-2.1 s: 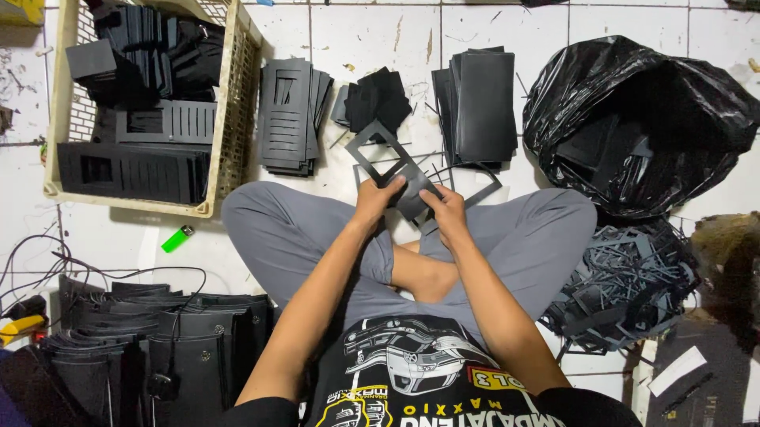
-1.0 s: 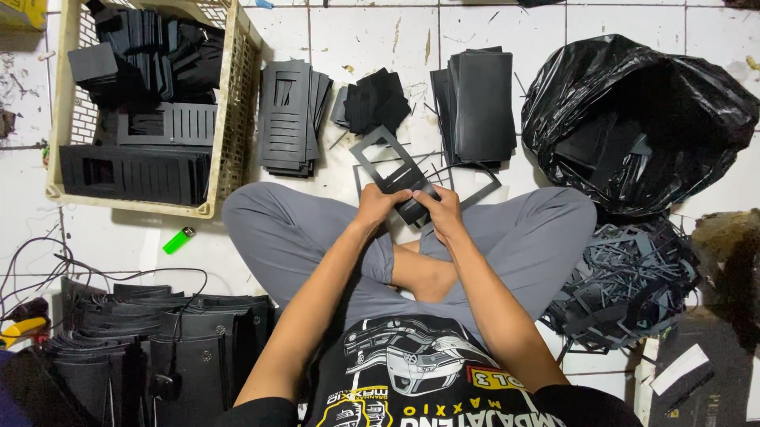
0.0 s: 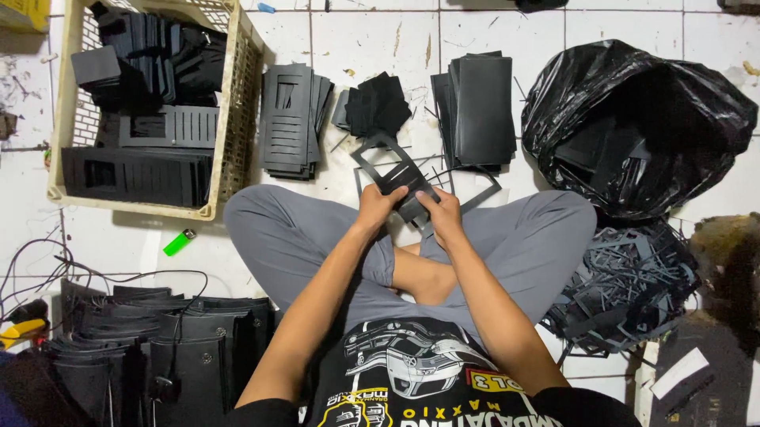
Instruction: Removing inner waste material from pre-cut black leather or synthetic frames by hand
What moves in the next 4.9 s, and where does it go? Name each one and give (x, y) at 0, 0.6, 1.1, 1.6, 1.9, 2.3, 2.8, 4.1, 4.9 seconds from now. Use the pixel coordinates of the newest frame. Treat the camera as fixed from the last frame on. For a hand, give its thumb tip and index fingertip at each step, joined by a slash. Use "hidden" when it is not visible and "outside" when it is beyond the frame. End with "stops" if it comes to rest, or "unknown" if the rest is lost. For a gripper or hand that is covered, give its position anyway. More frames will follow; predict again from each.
black slotted leather panel: (397, 179) (395, 177) (397, 168) (396, 171) (393, 171) (391, 170) (409, 179) (387, 158) (393, 159)
left hand: (407, 191)/(401, 194) (415, 193)/(403, 196) (412, 195)/(403, 196) (413, 193)/(402, 195) (413, 195)/(403, 197) (411, 187)/(403, 193) (389, 173)/(404, 175) (376, 172)/(385, 176) (384, 172)/(390, 173)
right hand: (416, 195)/(417, 194) (419, 197)/(419, 198) (420, 194)/(420, 193) (418, 192)/(418, 189) (417, 194)/(417, 193) (421, 193)/(426, 180) (414, 197)/(410, 201) (401, 211)/(402, 210) (405, 210)/(408, 214)

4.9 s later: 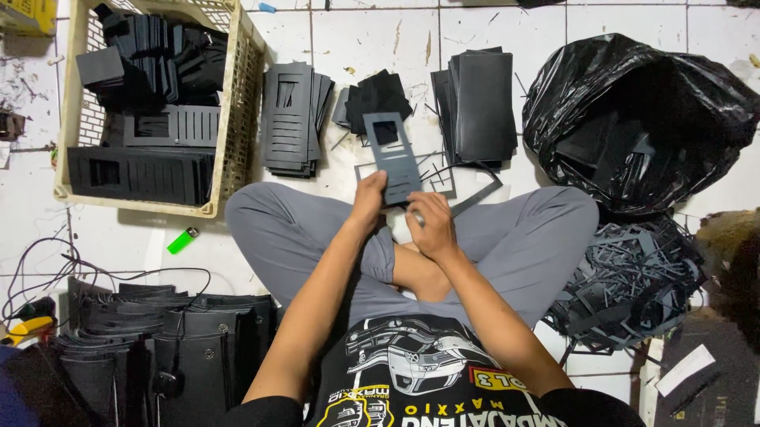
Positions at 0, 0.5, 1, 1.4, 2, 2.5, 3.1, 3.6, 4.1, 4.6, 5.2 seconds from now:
black slotted leather panel: (393, 158) (411, 166) (423, 167) (407, 167) (424, 168) (424, 172) (423, 172) (397, 190) (384, 175) (294, 113) (291, 115)
left hand: (385, 171)/(391, 172) (411, 193)/(414, 191) (408, 193)/(411, 197) (402, 186)/(403, 182) (409, 191)/(412, 191) (404, 188)/(405, 191) (397, 186)/(391, 162) (356, 160)/(406, 163) (364, 182)/(360, 169) (265, 132)/(249, 114) (364, 172)/(367, 160)
right hand: (405, 209)/(409, 212) (417, 192)/(420, 181) (414, 199)/(419, 198) (421, 192)/(429, 184) (415, 192)/(419, 191) (420, 194)/(425, 198) (431, 188)/(438, 176) (431, 193)/(435, 178) (398, 188)/(399, 176) (325, 138)/(328, 123) (485, 159)/(488, 152)

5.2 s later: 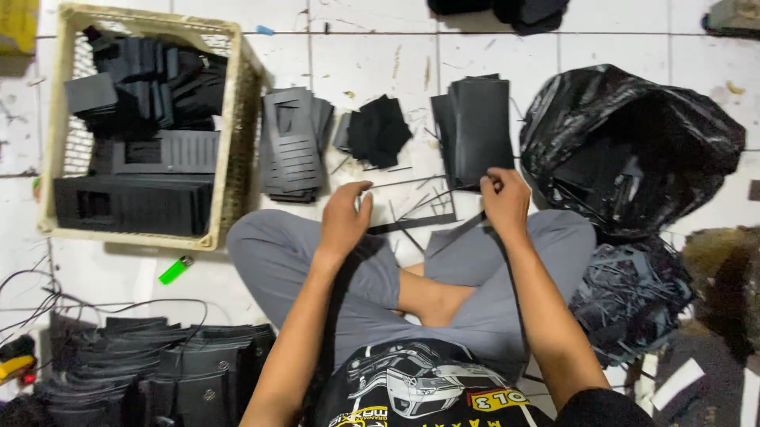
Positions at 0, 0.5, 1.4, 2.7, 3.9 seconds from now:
black slotted leather panel: (483, 130) (484, 128) (400, 203) (410, 228) (417, 243)
small blue-grey leather cutout: hidden hidden (400, 178) (361, 125) (361, 125)
left hand: (369, 196)/(371, 184) (389, 201)/(395, 196) (378, 180)/(392, 182) (411, 194)/(410, 184) (409, 212)/(405, 222)
right hand: (486, 181)/(488, 174) (472, 170)/(507, 156) (414, 232)/(424, 221) (433, 192)/(433, 183) (431, 204)/(430, 204)

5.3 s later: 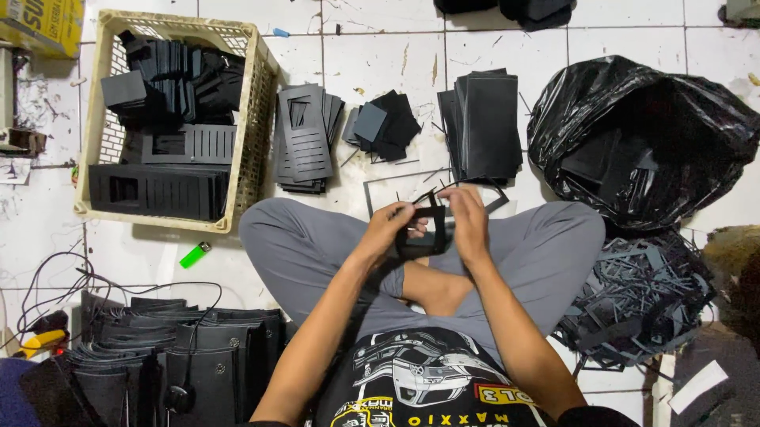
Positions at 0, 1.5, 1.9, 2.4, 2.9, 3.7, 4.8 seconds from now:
black slotted leather panel: (422, 230) (408, 201) (381, 188) (419, 219) (412, 216) (409, 210) (406, 209)
black leather border strip: (432, 195) (429, 222) (421, 218) (444, 195) stops
left hand: (416, 207)/(422, 207) (403, 207)/(400, 214) (371, 187)/(372, 197) (405, 213)/(405, 216) (412, 218)/(410, 216) stops
right hand: (454, 195)/(438, 196) (434, 206)/(433, 222) (454, 218)/(455, 221) (429, 213)/(428, 207) (417, 223)/(420, 227) (416, 219)/(419, 216) (418, 216)/(422, 214)

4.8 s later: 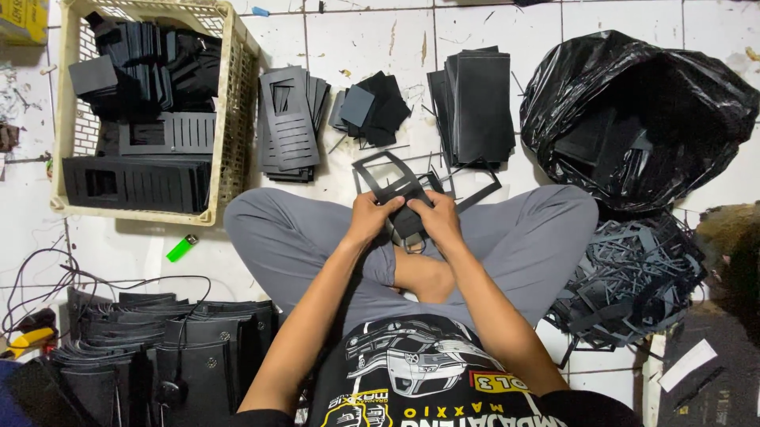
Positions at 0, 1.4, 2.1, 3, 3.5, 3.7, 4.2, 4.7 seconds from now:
black slotted leather panel: (395, 196) (397, 192) (383, 180) (392, 183) (389, 185) (386, 180) (395, 184) (380, 181)

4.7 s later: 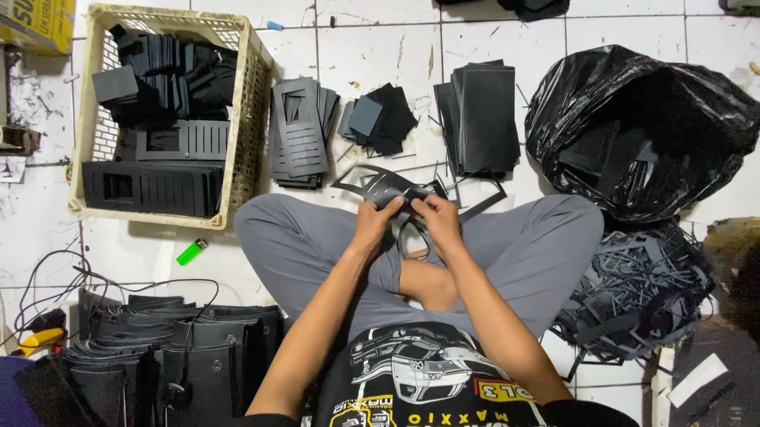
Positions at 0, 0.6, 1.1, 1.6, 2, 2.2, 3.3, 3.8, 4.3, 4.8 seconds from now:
black slotted leather panel: (385, 190) (393, 191) (410, 208) (405, 202) (404, 196) (392, 196) (394, 201) (402, 191) stops
left hand: (400, 201)/(398, 202) (380, 191)/(404, 204) (394, 192)/(399, 206) (404, 191)/(408, 199) (398, 200)/(404, 205) (379, 194)/(385, 197) (378, 193)/(386, 198) (397, 198)/(398, 198) stops
right hand: (416, 204)/(416, 210) (407, 213)/(412, 188) (414, 211)/(418, 196) (420, 208)/(416, 199) (412, 214)/(412, 212) (401, 229)/(402, 229) (403, 235)/(402, 236) (414, 210)/(414, 202) (406, 217)/(403, 213) (408, 213)/(409, 211)

